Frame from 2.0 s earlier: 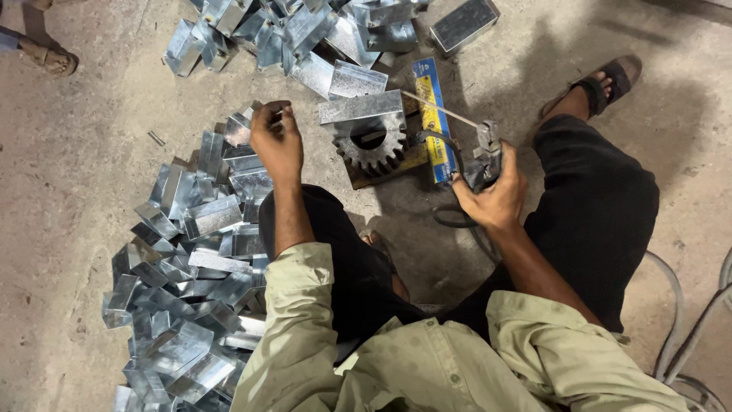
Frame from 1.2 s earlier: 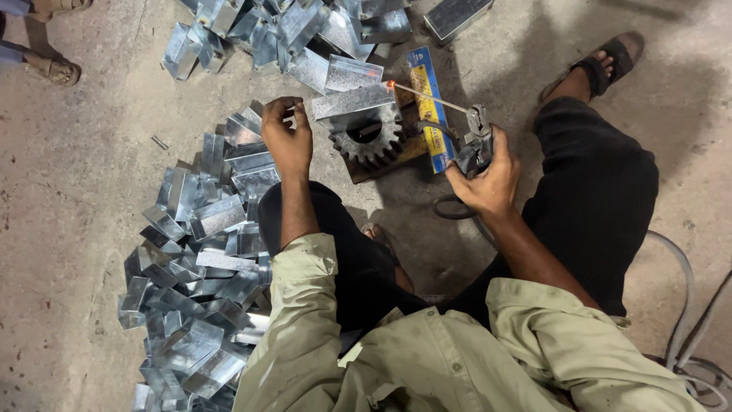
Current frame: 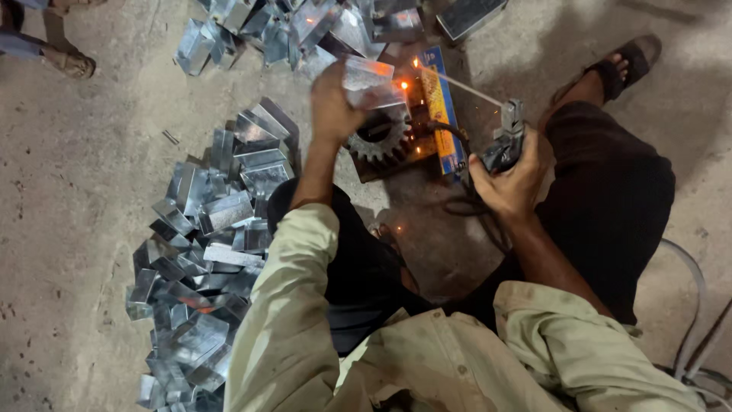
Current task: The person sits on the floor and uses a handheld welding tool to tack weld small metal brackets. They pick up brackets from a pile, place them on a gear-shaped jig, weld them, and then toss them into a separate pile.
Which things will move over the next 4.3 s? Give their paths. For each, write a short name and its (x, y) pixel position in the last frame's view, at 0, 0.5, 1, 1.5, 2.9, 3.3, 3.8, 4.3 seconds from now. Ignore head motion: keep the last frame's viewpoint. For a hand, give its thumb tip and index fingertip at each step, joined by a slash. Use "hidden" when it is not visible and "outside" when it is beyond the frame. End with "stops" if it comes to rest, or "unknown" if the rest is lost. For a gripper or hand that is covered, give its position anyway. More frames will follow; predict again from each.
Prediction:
galvanized metal box bracket: (368, 100) (344, 76) (362, 85) hidden (365, 86) (366, 87) (367, 88) (371, 99)
left hand: (372, 93)/(344, 57) (344, 86)/(339, 80) (360, 82)/(361, 91) (314, 86)/(327, 99) (308, 91)/(321, 100) (312, 89)/(324, 100) (355, 86)/(363, 99) (374, 96)/(371, 84)
right hand: (473, 155)/(509, 125) (476, 151)/(511, 123) (468, 155)/(500, 117) (476, 147)/(498, 117) (469, 155)/(493, 122) (471, 155)/(497, 118) (482, 150)/(517, 115) (485, 151)/(519, 118)

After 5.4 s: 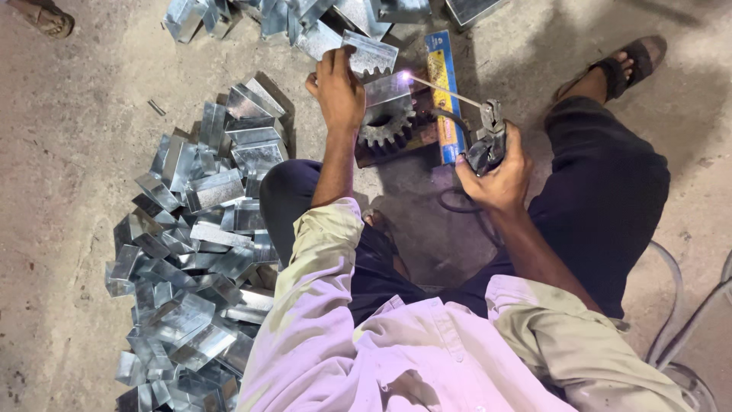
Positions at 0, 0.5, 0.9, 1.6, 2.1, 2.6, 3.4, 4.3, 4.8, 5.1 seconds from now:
welding electrode holder with rod: (489, 141) (493, 135) (502, 133) (499, 138) (488, 143) (486, 141) (480, 142) (497, 136) (499, 142) (508, 136)
galvanized metal box bracket: (372, 93) (368, 95) (364, 97) (364, 76) (369, 80) (366, 78) (366, 78) (366, 78) (349, 70) hidden
left hand: (348, 68)/(351, 46) (336, 68)/(334, 40) (297, 58)/(283, 41) (361, 77)/(351, 75) (363, 84)/(358, 91) (315, 79)/(318, 87) (304, 73)/(308, 79) (304, 80)/(314, 88) (338, 49)/(333, 49) outside
right hand: (464, 157)/(490, 124) (467, 152)/(491, 120) (469, 148)/(505, 112) (466, 152)/(501, 117) (460, 156)/(495, 119) (461, 157)/(495, 119) (458, 155)/(492, 117) (467, 149)/(506, 113) (470, 152)/(509, 121) (478, 149)/(516, 118)

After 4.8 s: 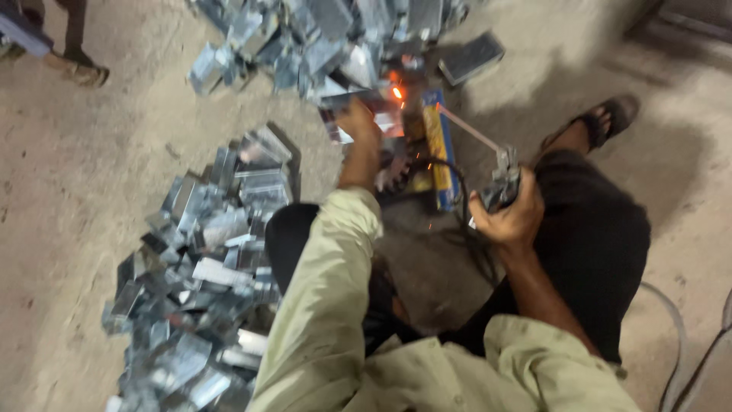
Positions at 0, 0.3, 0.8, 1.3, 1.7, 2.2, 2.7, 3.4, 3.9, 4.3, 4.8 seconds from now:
welding electrode holder with rod: (501, 187) (509, 182) (466, 192) (502, 179) (499, 181) (490, 163) (490, 174) (485, 179) (464, 181) (471, 179) (475, 176)
galvanized metal box bracket: hidden hidden hidden hidden hidden (289, 309) (233, 209) (356, 137) (365, 131) stops
left hand: (354, 96)/(350, 96) (361, 42)/(355, 32) (585, 330)/(601, 317) (460, 351)/(464, 336) (268, 326)/(253, 318) (308, 284)/(290, 281) (234, 231)/(211, 230) (366, 131)/(370, 112) (346, 134)/(339, 93) (320, 129)/(309, 104) (324, 130)/(314, 107)
right hand: (474, 194)/(510, 168) (481, 191)/(516, 166) (440, 201)/(469, 169) (475, 192)/(500, 173) (476, 189)/(493, 166) (469, 180)/(489, 157) (462, 183)/(485, 168) (457, 189)/(485, 165) (443, 193)/(471, 160) (444, 188)/(475, 160) (448, 187)/(474, 161)

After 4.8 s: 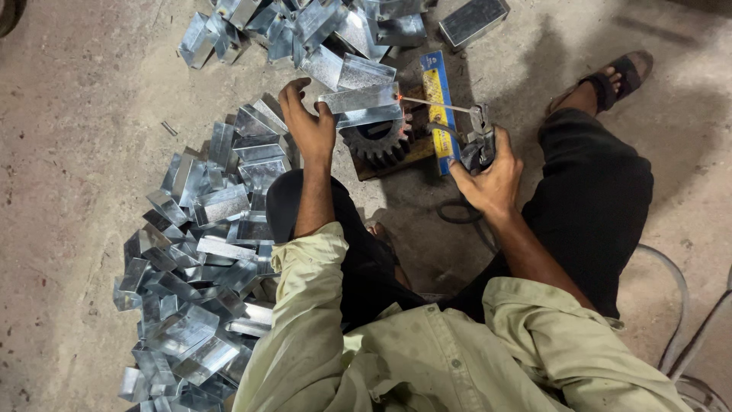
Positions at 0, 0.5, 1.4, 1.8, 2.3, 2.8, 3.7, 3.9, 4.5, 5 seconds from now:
welding electrode holder with rod: (480, 143) (482, 142) (501, 136) (506, 140) (490, 144) (476, 146) (461, 147) (461, 147) (467, 146) (481, 141)
left hand: (319, 104)/(306, 80) (322, 102)/(312, 78) (344, 102)/(346, 110) (350, 96)/(344, 90) (365, 99)/(371, 91) (345, 87)/(354, 70) (316, 101)/(320, 86) (320, 99)/(324, 86) (324, 94)/(328, 83) (359, 98)/(339, 70)
right hand: (452, 157)/(479, 128) (459, 160)/(480, 132) (467, 150)/(498, 129) (472, 152)/(504, 130) (458, 157)/(490, 127) (450, 159)/(483, 124) (439, 161)/(470, 125) (441, 159)/(471, 124) (443, 160)/(472, 126) (452, 154)/(489, 121)

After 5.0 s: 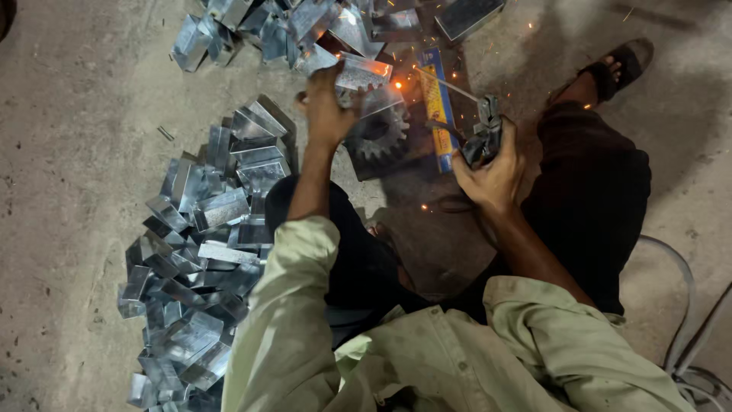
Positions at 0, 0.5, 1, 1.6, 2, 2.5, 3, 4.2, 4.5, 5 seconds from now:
welding electrode holder with rod: (485, 136) (502, 135) (498, 136) (478, 137) (472, 133) (475, 136) (476, 134) (483, 130) (489, 130) (493, 135)
galvanized metal box bracket: (368, 104) (365, 101) (379, 126) (363, 94) (365, 93) (368, 91) stops
left hand: (359, 95)/(339, 66) (384, 114)/(382, 104) (356, 116)/(359, 109) (366, 105)/(370, 90) (357, 93)/(348, 73) (314, 78)/(307, 65) (311, 78)/(307, 68) (342, 90)/(350, 96) (352, 87)/(359, 88) (361, 84)/(363, 80)
right hand: (456, 150)/(493, 115) (469, 149)/(507, 119) (466, 148)/(502, 120) (449, 153)/(488, 117) (446, 156)/(485, 113) (447, 151)/(487, 113) (449, 154)/(485, 117) (454, 145)/(493, 107) (459, 147)/(498, 112) (459, 149)/(502, 118)

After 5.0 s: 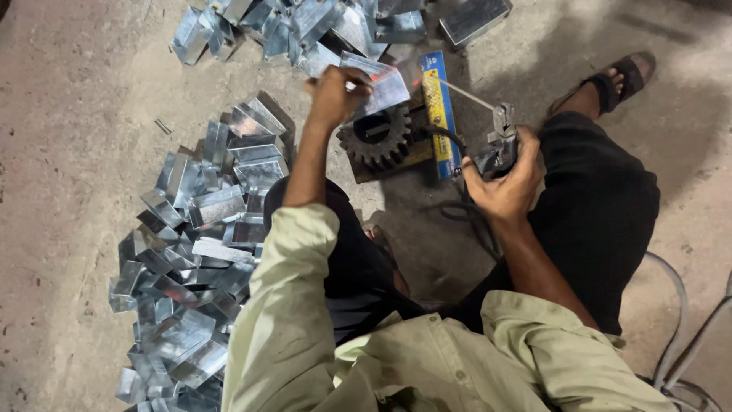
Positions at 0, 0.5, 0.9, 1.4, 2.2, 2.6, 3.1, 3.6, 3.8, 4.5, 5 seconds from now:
welding electrode holder with rod: (501, 145) (494, 149) (490, 148) (502, 145) (502, 145) (503, 141) (514, 141) (505, 143) (504, 143) (518, 143) (522, 144)
galvanized metal box bracket: (372, 92) (384, 105) (383, 105) (388, 104) (388, 106) (381, 101) (385, 99) (386, 104) (386, 104) (389, 101) (384, 110)
left hand: (366, 88)/(368, 84) (386, 92)/(383, 86) (386, 95)/(380, 70) (347, 85)/(340, 70) (353, 86)/(350, 75) (353, 86)/(349, 75) (349, 87)/(347, 77) (351, 85)/(347, 75) (350, 85)/(346, 76) (345, 85)/(342, 72) (391, 129)/(384, 87)
right hand: (466, 159)/(510, 129) (461, 162)/(503, 132) (461, 164)/(501, 132) (470, 159)/(511, 131) (469, 159)/(509, 132) (474, 159)/(510, 131) (481, 155)/(525, 130) (472, 157)/(512, 130) (472, 157)/(511, 131) (483, 154)/(527, 131) (484, 156)/(530, 136)

